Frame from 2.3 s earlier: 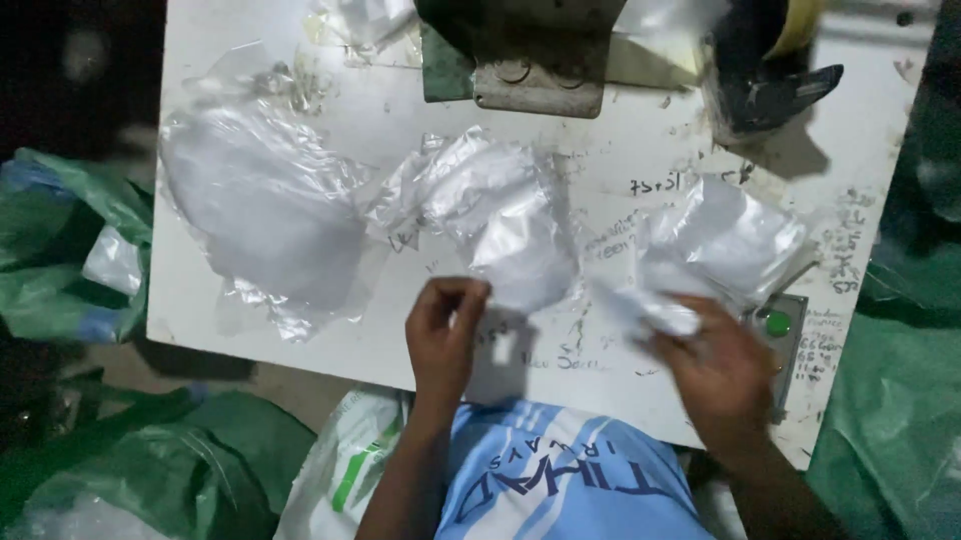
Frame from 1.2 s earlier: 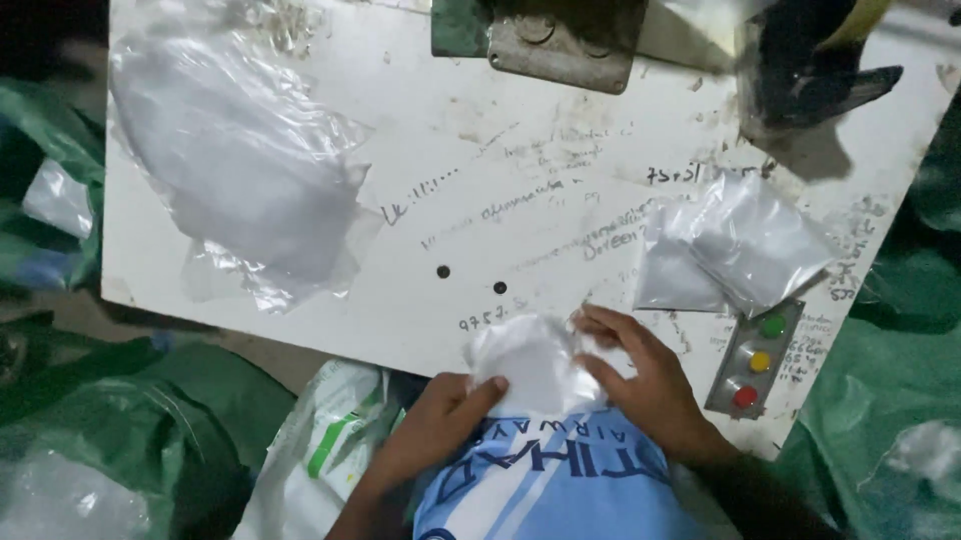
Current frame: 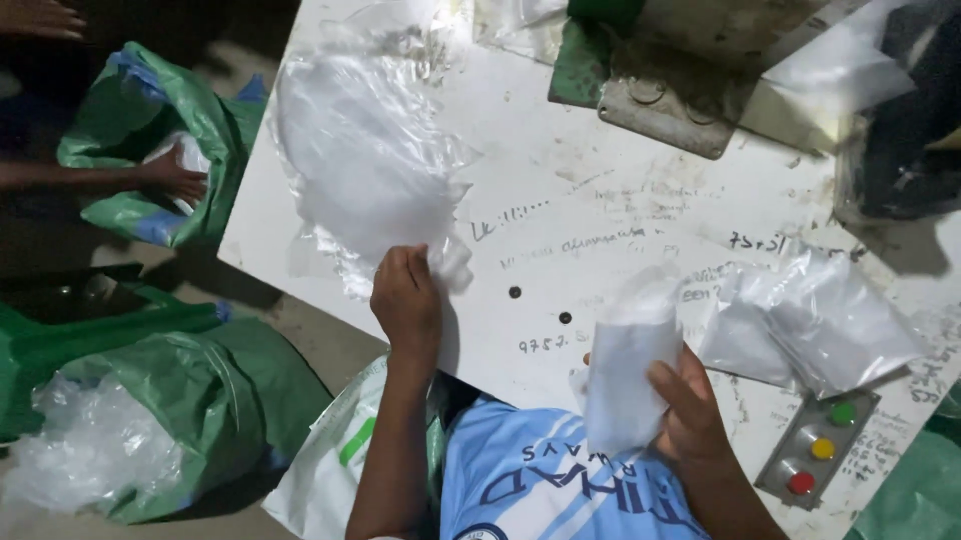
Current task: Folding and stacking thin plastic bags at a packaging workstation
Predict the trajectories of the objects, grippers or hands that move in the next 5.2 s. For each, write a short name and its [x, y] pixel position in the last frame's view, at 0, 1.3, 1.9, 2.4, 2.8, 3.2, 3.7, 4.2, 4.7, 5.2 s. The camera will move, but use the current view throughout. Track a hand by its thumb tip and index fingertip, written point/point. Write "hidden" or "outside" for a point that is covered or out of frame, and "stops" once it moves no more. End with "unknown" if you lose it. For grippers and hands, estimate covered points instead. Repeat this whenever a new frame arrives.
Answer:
bundle of thin plastic bags: [631, 368] [612, 319] [629, 270] [612, 292] [603, 374] [602, 374] [613, 378] [651, 327] [665, 329] [746, 424]
clear plastic wrapper bag: [438, 262] [580, 276] hidden hidden hidden hidden hidden hidden hidden hidden
left hand: [415, 251]/[423, 264] [596, 286]/[592, 284] [616, 315]/[633, 285] [598, 285]/[604, 250] [595, 351]/[596, 319] [584, 348]/[578, 341] [591, 357]/[583, 352] [637, 362]/[632, 368] [668, 382]/[665, 385] [704, 355]/[690, 347]
right hand: [654, 368]/[633, 322] [632, 319]/[627, 281] [672, 288]/[666, 276] [618, 304]/[656, 254] [617, 361]/[631, 319] [622, 355]/[624, 341] [681, 338]/[674, 319] outside [791, 361]/[774, 355] [744, 405]/[747, 376]

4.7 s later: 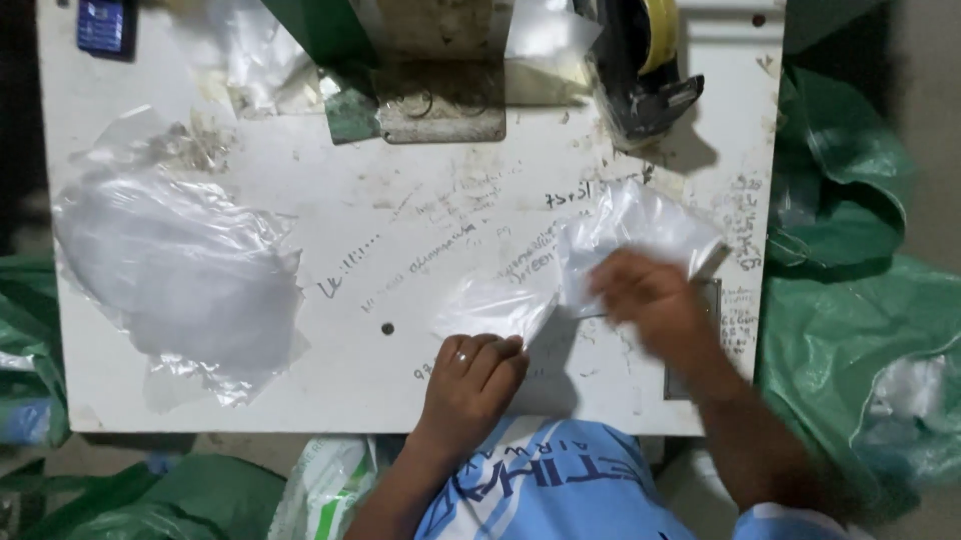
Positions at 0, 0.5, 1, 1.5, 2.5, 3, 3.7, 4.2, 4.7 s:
pile of folded bag packets: [616, 252] [616, 252] [628, 275] [606, 292] [802, 257] hidden hidden hidden hidden
bundle of thin plastic bags: [495, 312] [583, 367] [631, 288] [611, 294] [815, 258] hidden hidden hidden hidden
single clear plastic bag: hidden hidden hidden hidden hidden hidden [533, 164] [454, 278] [430, 263]
left hand: [524, 355]/[519, 360] [531, 322]/[523, 318] [584, 286]/[563, 257] [556, 274]/[566, 265] [572, 327]/[556, 271] [533, 300]/[529, 281] [447, 282]/[435, 266] [445, 230]/[437, 220] [428, 204]/[353, 160]
right hand: [612, 291]/[594, 294] [584, 349]/[582, 321] [613, 291]/[653, 238] [603, 298]/[630, 250] [771, 273]/[807, 269] [760, 253]/[761, 238] [500, 211]/[509, 216] [469, 349]/[467, 329] [449, 363]/[443, 337]

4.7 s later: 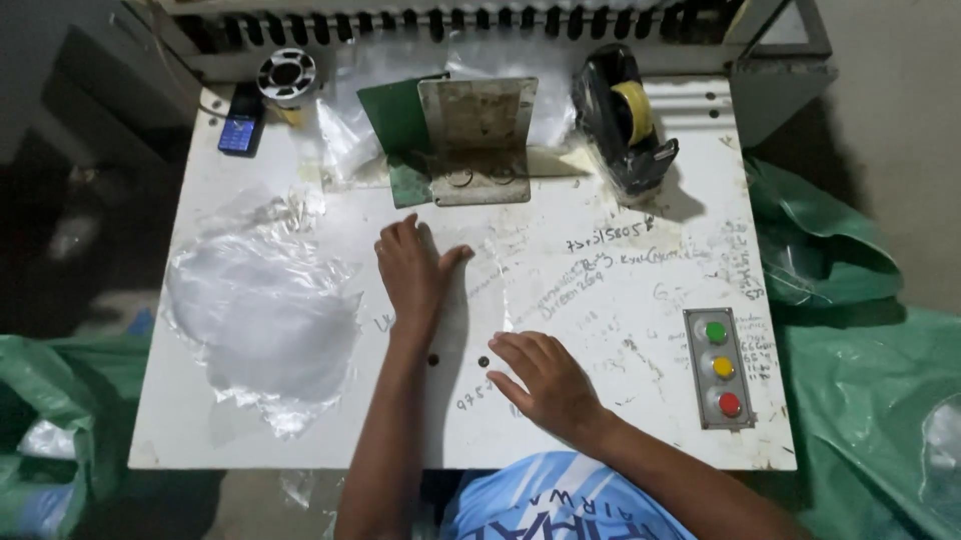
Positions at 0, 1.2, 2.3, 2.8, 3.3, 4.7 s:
single clear plastic bag: [473, 293] [458, 269] [458, 269] hidden hidden hidden
bundle of thin plastic bags: [544, 102] [544, 102] [628, 12] [587, 215] [554, 448] [569, 399]
bundle of thin plastic bags: [353, 120] [353, 120] [279, 41] [475, 290] [464, 278] [464, 278]
left hand: [470, 250]/[412, 217] [302, 115]/[338, 161] [316, 59]/[260, 37] [449, 258]/[381, 214] [534, 468]/[488, 510] [320, 341]/[328, 359]
right hand: [492, 375]/[487, 346] [598, 127]/[585, 138] [613, 16]/outside [604, 226]/[607, 193] [595, 415]/[592, 370] [562, 399]/[560, 385]

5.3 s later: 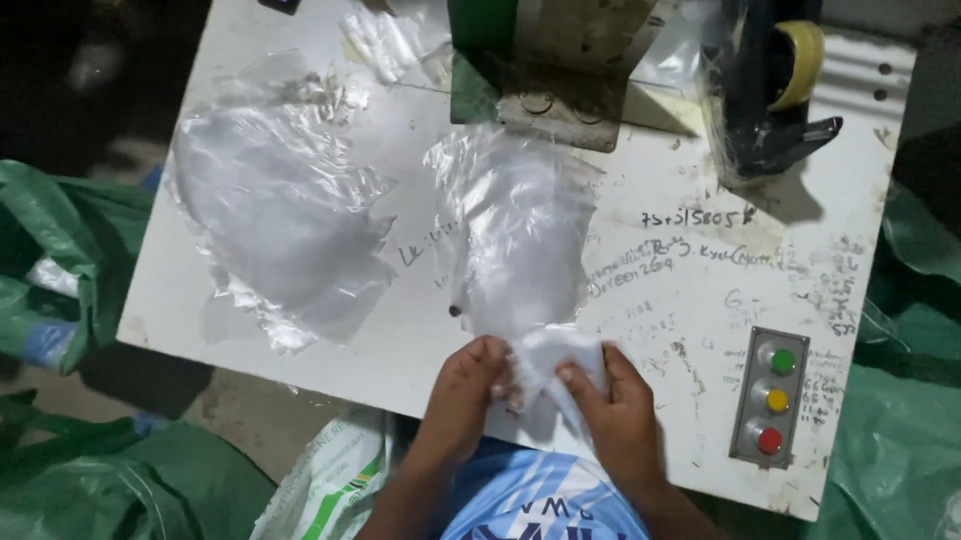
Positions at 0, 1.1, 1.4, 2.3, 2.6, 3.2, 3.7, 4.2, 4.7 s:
bundle of thin plastic bags: [562, 375] [637, 347] [612, 375] [622, 409] [627, 398] [620, 348] [609, 412] [620, 414] [651, 297]
left hand: [502, 343]/[511, 370] [613, 399]/[630, 375] [607, 370]/[626, 347] [623, 365]/[619, 356] [620, 362]/[616, 353] [609, 309]/[610, 296] [625, 381]/[628, 349] [622, 384]/[620, 380] [663, 326]/[668, 325]
right hand: [565, 367]/[565, 358] [671, 368]/[678, 357] [646, 363]/[641, 333] [638, 398]/[644, 379] [654, 381]/[650, 373] [588, 445]/[584, 380] [639, 404]/[645, 386] [650, 393]/[659, 364] [833, 88]/[820, 129]

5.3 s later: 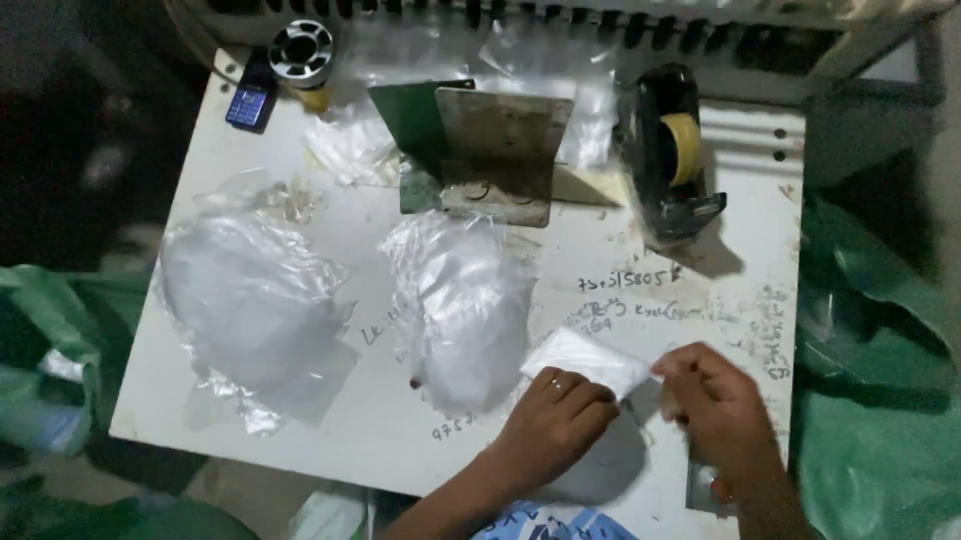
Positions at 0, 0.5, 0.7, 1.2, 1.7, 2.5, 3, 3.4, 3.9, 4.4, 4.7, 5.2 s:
bundle of thin plastic bags: [589, 364] [603, 423] [688, 342] [671, 323] stops
bundle of thin plastic bags: [463, 307] [463, 307] [463, 307] [472, 309] [518, 489] [536, 425] [560, 408] [538, 419] [562, 410] [558, 412] [518, 422] [496, 392]
clear plastic wrapper bag: hidden hidden hidden hidden hidden hidden [329, 377] [384, 385] [380, 389] [394, 369] [477, 403] hidden
left hand: [611, 403]/[604, 409] [597, 385]/[585, 368] [496, 356]/[497, 368] [463, 298]/[427, 299] [504, 492]/[501, 493] [505, 431]/[511, 422] [294, 369]/[311, 384] [365, 373]/[374, 371] [345, 376]/[354, 380] [389, 376]/[388, 376] [455, 371]/[458, 392] [498, 381]/[487, 397]
right hand: [669, 362]/[655, 382] [620, 402]/[619, 390] [680, 383]/[681, 344] [480, 427]/[491, 353] [595, 539]/[563, 509] [528, 433]/[535, 400] [540, 414]/[543, 395] [530, 433]/[532, 412] [544, 416]/[555, 406] [546, 417]/[551, 401] [518, 420]/[521, 404] [531, 423]/[518, 378]

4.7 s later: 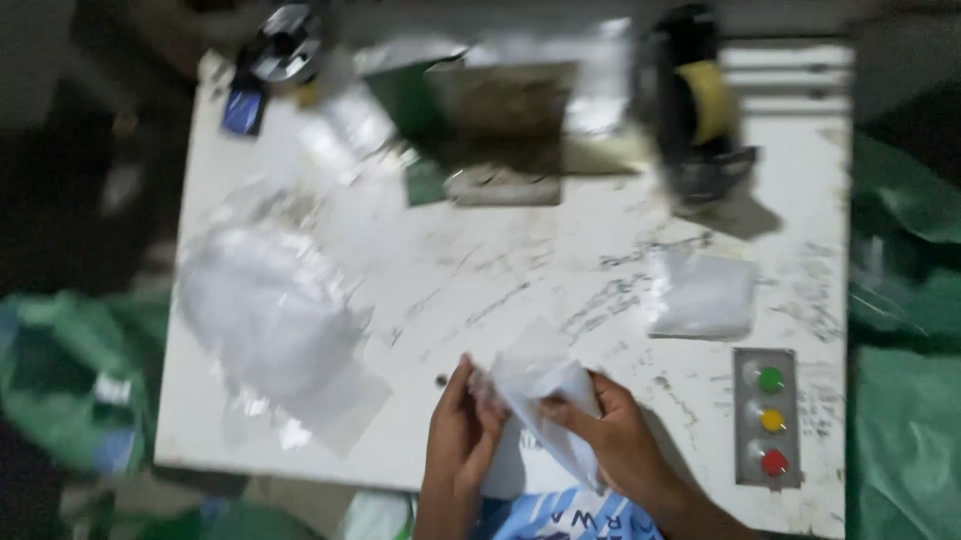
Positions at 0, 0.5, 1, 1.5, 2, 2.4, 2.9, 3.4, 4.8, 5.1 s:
bundle of thin plastic bags: [544, 405] [525, 375] [521, 382] [549, 336] [529, 375] [544, 390] [556, 424] [553, 428] [554, 343] [621, 397]
left hand: [474, 358]/[478, 379] [520, 363]/[510, 380] [541, 405]/[532, 399] [559, 380]/[552, 337] [530, 357]/[524, 340] [530, 373]/[526, 359] [539, 391]/[530, 378] [530, 387]/[521, 381] [574, 395]/[575, 392] [580, 384]/[573, 383]
right hand: [542, 405]/[544, 388] [556, 406]/[539, 361] [590, 396]/[564, 395] [567, 359]/[574, 319] [549, 442]/[542, 386] [559, 421]/[551, 367] [566, 398]/[566, 383] [556, 393]/[566, 386] [592, 371]/[610, 407] [607, 383]/[625, 351]

